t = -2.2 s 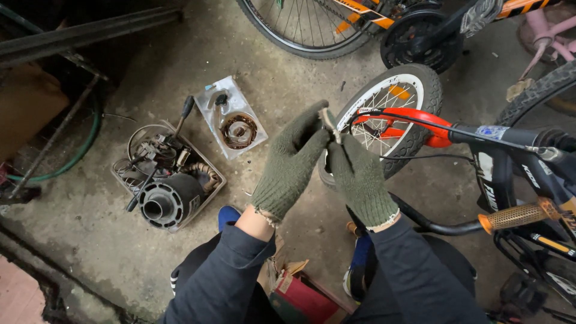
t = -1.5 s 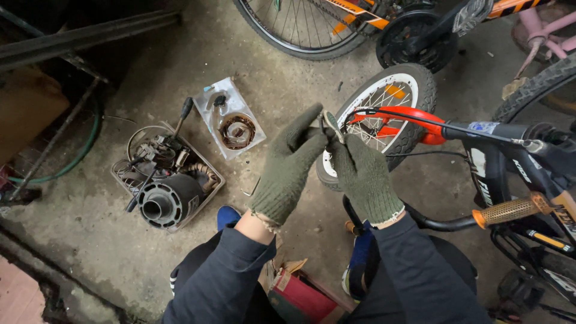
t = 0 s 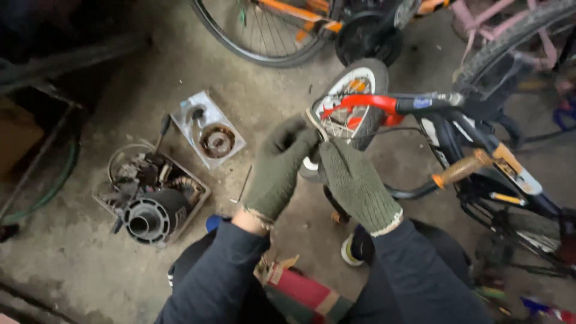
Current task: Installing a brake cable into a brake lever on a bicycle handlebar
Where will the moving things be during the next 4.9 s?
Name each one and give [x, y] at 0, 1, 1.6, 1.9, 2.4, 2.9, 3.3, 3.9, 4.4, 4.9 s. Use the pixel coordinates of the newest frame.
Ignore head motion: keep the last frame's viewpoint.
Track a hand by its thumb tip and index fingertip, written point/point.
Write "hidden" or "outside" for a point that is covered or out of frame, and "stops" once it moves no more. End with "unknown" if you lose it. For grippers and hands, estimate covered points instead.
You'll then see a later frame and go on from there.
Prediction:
white and green toothbrush: [319, 127] [297, 137] [291, 138] [296, 134] [296, 133] [293, 137] [294, 134] [292, 139] [297, 135] [295, 134]
left hand: [311, 129]/[309, 114] [287, 128]/[282, 119] [277, 127]/[272, 118] [287, 131]/[280, 120] [288, 131]/[282, 121] [276, 124]/[271, 114] [282, 126]/[275, 116] [275, 123]/[270, 116] [286, 128]/[282, 121] [284, 128]/[280, 119]
right hand: [327, 159]/[324, 147] [293, 158]/[297, 122] [293, 167]/[295, 131] [293, 164]/[296, 128] [301, 166]/[298, 128] [291, 163]/[292, 129] [291, 158]/[293, 123] [293, 160]/[291, 127] [293, 164]/[289, 132] [297, 164]/[282, 137]

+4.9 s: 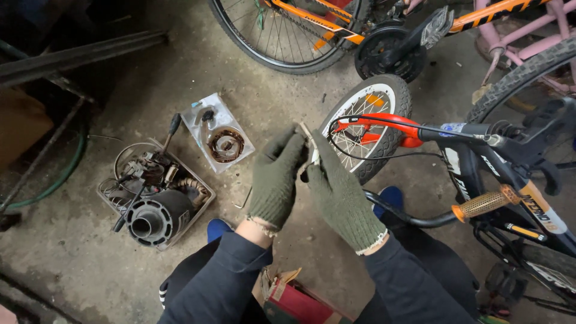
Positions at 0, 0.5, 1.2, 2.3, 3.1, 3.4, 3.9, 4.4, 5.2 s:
white and green toothbrush: [312, 142] [313, 141] [310, 146] [305, 155] [322, 142] [318, 141] [331, 132] [334, 129] [323, 138]
small metal bolt: hidden hidden hidden hidden [295, 125] [301, 128] [311, 130] stops
left hand: [302, 136]/[298, 126] [302, 133]/[297, 124] [288, 129]/[290, 121] [284, 121]/[276, 107] [287, 127]/[281, 136] [297, 130]/[287, 138] [304, 132]/[306, 126] [305, 136]/[308, 129] [303, 136]/[309, 131]
right hand: [312, 173]/[299, 144] [311, 170]/[314, 132] [300, 171]/[307, 141] [305, 177]/[305, 146] [319, 160]/[319, 128] [324, 160]/[319, 135] [332, 153]/[331, 131] [333, 151]/[331, 138] [330, 161]/[329, 146]

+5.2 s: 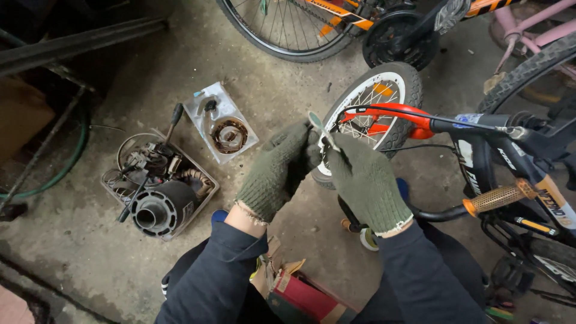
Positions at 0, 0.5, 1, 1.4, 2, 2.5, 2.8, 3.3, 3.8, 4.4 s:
white and green toothbrush: [324, 131] [325, 132] [329, 129] [323, 129] [322, 130] [329, 130] [332, 126] [334, 124] [338, 122] [323, 138]
small metal bolt: [311, 129] [312, 129] [308, 129] [306, 129] [303, 124] [301, 122] [302, 124] [297, 122] [308, 125] [305, 124]
left hand: [303, 130]/[309, 125] [302, 134]/[309, 129] [295, 136]/[301, 128] [298, 130]/[303, 128] [296, 126]/[300, 121] [292, 123]/[295, 119] [293, 124]/[296, 120] [288, 125]/[292, 117] [296, 133]/[302, 120] [295, 133]/[302, 114]
right hand: [331, 155]/[331, 140] [333, 151]/[333, 137] [334, 150]/[332, 136] [328, 154]/[333, 159] [326, 156]/[327, 152] [329, 151]/[331, 141] [333, 146]/[336, 137] [335, 147]/[336, 138] [340, 143]/[341, 134] [333, 158]/[331, 148]

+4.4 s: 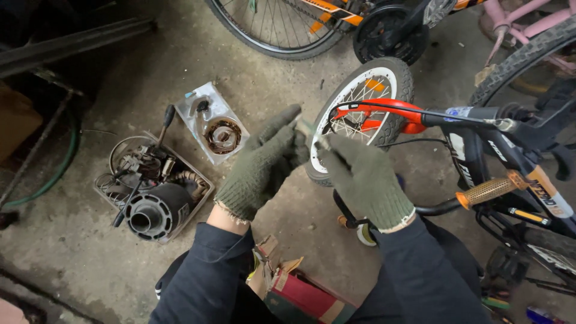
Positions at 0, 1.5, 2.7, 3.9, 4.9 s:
white and green toothbrush: [316, 134] [308, 142] [299, 139] [300, 134] [284, 144]
small metal bolt: [297, 121] [290, 130] [281, 117] hidden [261, 110]
left hand: [287, 129]/[294, 110] [293, 134]/[300, 118] [282, 122]/[284, 108] [296, 131]/[295, 119] [260, 113]/[262, 103]
right hand: [326, 154]/[325, 144] [311, 166]/[309, 164] [306, 165]/[300, 162] [303, 158]/[300, 156] [291, 163]/[295, 173]

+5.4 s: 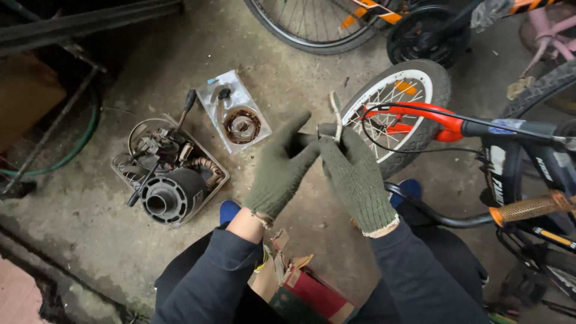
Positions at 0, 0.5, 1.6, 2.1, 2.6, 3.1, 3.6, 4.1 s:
white and green toothbrush: [337, 117] [340, 134] [348, 169] [360, 190] [342, 166] [344, 149] [364, 125] [343, 138]
small metal bolt: [319, 133] hidden hidden hidden hidden [247, 107] [290, 128] hidden
left hand: [322, 146]/[306, 112] [318, 163]/[308, 125] [258, 164]/[255, 157] [259, 158]/[256, 161] [254, 152]/[253, 157] [246, 108]/[251, 108] [285, 125]/[285, 107] [287, 119]/[296, 112]
right hand: [327, 141]/[325, 133] [322, 152]/[325, 150] [332, 197]/[332, 188] [339, 224]/[340, 215] [314, 183]/[319, 175] [327, 174]/[329, 167] [346, 164]/[335, 150] [337, 156]/[328, 166]

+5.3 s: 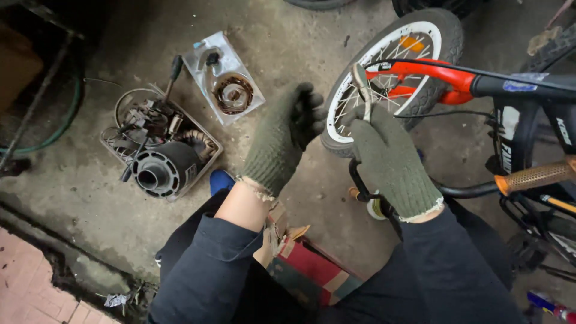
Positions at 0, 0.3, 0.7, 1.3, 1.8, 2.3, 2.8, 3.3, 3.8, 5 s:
white and green toothbrush: [365, 95] [371, 96] [381, 110] [408, 147] [399, 165] [392, 167] [374, 167] [372, 167] [372, 168] [396, 100]
left hand: [299, 87]/[309, 86] [316, 97]/[335, 84] [342, 118]/[354, 100] [365, 152]/[376, 138] [354, 200]/[350, 198] [330, 211]/[333, 204] [334, 208]/[331, 208] [340, 202]/[335, 206] [329, 204]/[326, 199] [346, 106]/[346, 94]
right hand: [354, 126]/[346, 123] [360, 128]/[352, 123] [362, 141]/[369, 128] [387, 168]/[397, 171] [391, 180]/[402, 187] [381, 179]/[397, 181] [382, 189]/[384, 166] [385, 189]/[383, 168] [383, 187]/[387, 178] [390, 134]/[375, 125]

